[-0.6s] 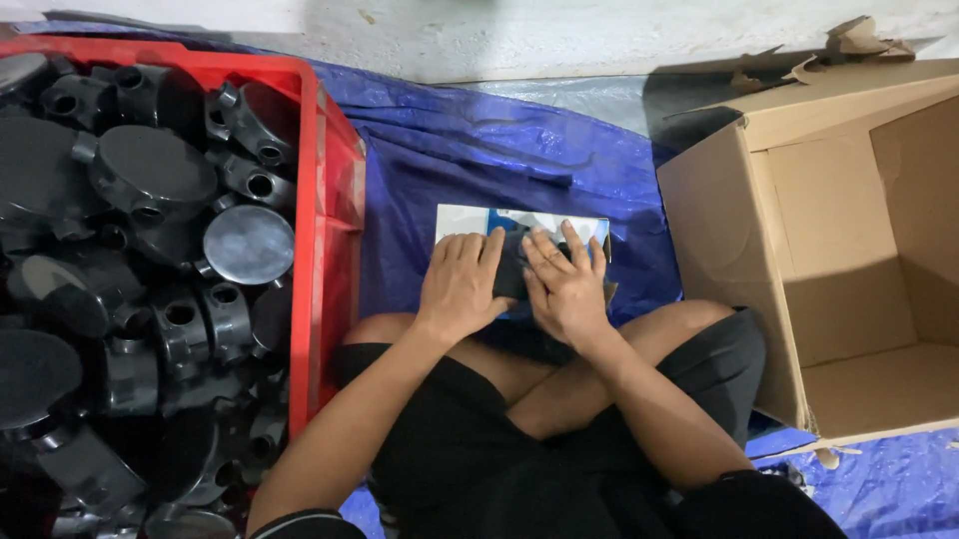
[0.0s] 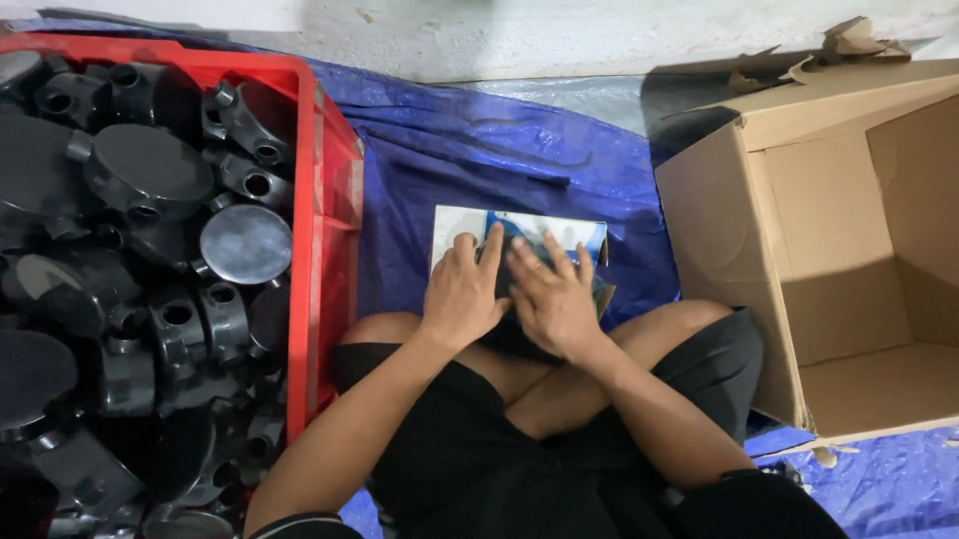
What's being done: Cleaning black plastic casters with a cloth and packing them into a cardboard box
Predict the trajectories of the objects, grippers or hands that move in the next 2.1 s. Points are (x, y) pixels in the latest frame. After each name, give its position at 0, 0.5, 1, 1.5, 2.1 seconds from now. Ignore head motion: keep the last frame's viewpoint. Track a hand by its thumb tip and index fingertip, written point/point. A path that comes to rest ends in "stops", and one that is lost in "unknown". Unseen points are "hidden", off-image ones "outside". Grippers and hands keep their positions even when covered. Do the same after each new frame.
left hand: (502, 302)/(496, 227) (482, 301)/(511, 232) (496, 303)/(489, 232) (509, 300)/(497, 232) (523, 292)/(487, 213)
right hand: (514, 288)/(506, 254) (501, 297)/(493, 268) (503, 299)/(493, 269) (527, 268)/(524, 238) (531, 284)/(530, 241)

